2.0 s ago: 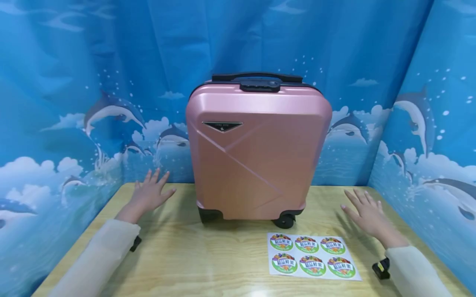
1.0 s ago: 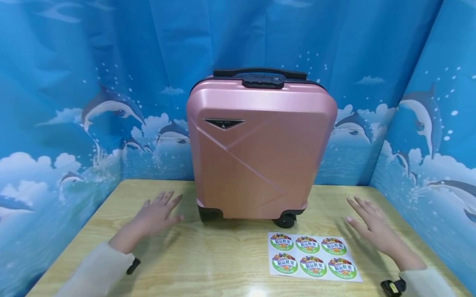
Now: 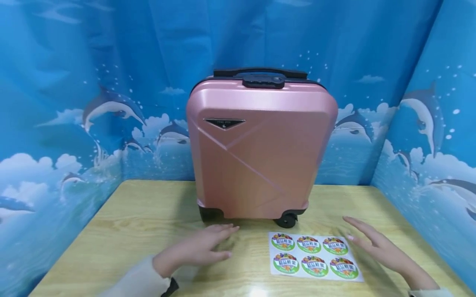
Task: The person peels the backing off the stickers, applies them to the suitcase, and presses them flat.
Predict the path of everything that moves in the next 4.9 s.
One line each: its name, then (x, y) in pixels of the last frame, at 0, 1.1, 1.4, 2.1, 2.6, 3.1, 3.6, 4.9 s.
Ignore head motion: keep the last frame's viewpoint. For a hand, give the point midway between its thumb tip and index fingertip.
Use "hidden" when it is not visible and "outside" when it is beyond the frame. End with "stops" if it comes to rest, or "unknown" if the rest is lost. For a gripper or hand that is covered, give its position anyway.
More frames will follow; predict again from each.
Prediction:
white sticker sheet: (314, 256) (314, 256) (314, 256) (314, 257) (309, 256) (295, 259) (275, 260) (245, 261)
round colorful fruit sticker: (283, 242) (283, 242) (283, 242) (284, 243) (279, 242) (266, 245) (247, 247) (218, 248)
left hand: (234, 241) (275, 245) (283, 245) (286, 253) (277, 260) (263, 262) (242, 264) (213, 257)
right hand: (346, 226) (348, 243) (349, 250) (342, 252) (336, 257) (320, 259) (301, 261) (273, 261)

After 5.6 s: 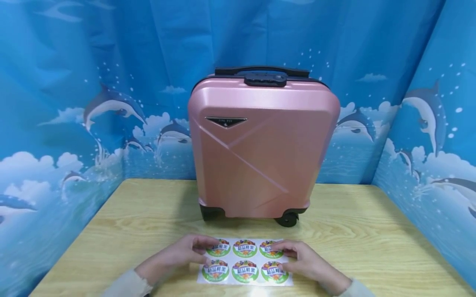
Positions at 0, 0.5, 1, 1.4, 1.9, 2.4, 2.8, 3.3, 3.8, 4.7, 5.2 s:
white sticker sheet: (245, 261) (246, 260) (246, 260) (246, 260) (246, 260) (246, 260) (246, 260) (246, 260) (252, 255) (258, 256) (263, 256)
round colorful fruit sticker: (218, 247) (218, 247) (218, 247) (218, 247) (218, 247) (218, 247) (218, 247) (219, 246) (224, 246) (233, 244) (236, 247)
left hand: (214, 253) (206, 238) (206, 239) (207, 240) (208, 243) (209, 241) (209, 241) (208, 242) (212, 246) (222, 242) (228, 245)
right hand: (274, 259) (268, 258) (260, 254) (244, 253) (230, 257) (221, 257) (219, 258) (217, 256) (222, 255) (226, 248) (231, 248)

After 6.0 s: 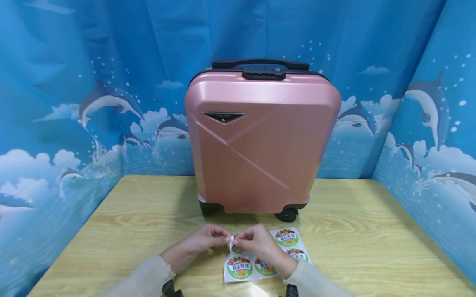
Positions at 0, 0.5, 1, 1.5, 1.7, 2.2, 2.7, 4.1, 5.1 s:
round colorful fruit sticker: (237, 244) (239, 243) (236, 241) (235, 241) (239, 240) (244, 240) (249, 239) (261, 237) (255, 233)
left hand: (231, 242) (228, 243) (226, 241) (224, 238) (224, 238) (222, 238) (221, 236) (217, 232) (230, 231)
right hand: (232, 243) (233, 244) (237, 243) (242, 243) (246, 243) (256, 243) (261, 243) (273, 240) (265, 239)

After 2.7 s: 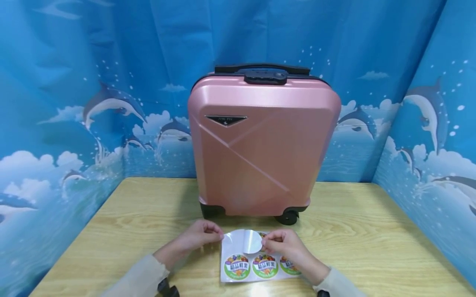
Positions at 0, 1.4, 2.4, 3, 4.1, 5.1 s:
round colorful fruit sticker: (250, 241) (262, 239) (256, 235) (250, 229) (257, 225) (248, 221)
left hand: (222, 238) (218, 234) (231, 233) (245, 230) (249, 229) (238, 220)
right hand: (262, 245) (274, 242) (265, 241) (259, 236) (247, 236) (262, 221)

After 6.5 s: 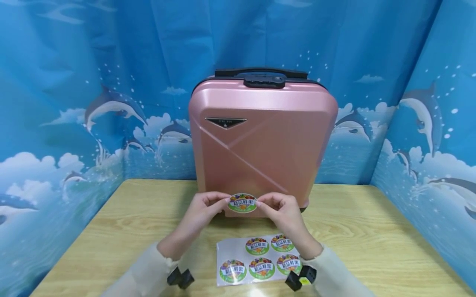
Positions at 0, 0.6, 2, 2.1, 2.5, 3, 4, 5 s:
round colorful fruit sticker: (242, 203) (239, 186) (224, 167) stops
left hand: (231, 200) (224, 187) (210, 173) (210, 173) (210, 172) (210, 172) (209, 169) (208, 165)
right hand: (256, 204) (254, 189) (237, 171) (236, 171) (234, 171) (234, 171) stops

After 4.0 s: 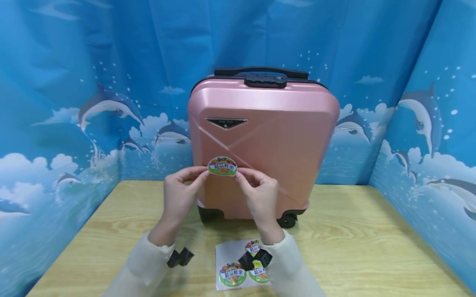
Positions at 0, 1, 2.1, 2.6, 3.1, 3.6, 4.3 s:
left hand: (208, 170) (207, 166) (205, 166) (219, 161) (231, 162) (230, 165) (231, 177)
right hand: (235, 172) (236, 169) (234, 167) (235, 168) (236, 170) (240, 175) (253, 194)

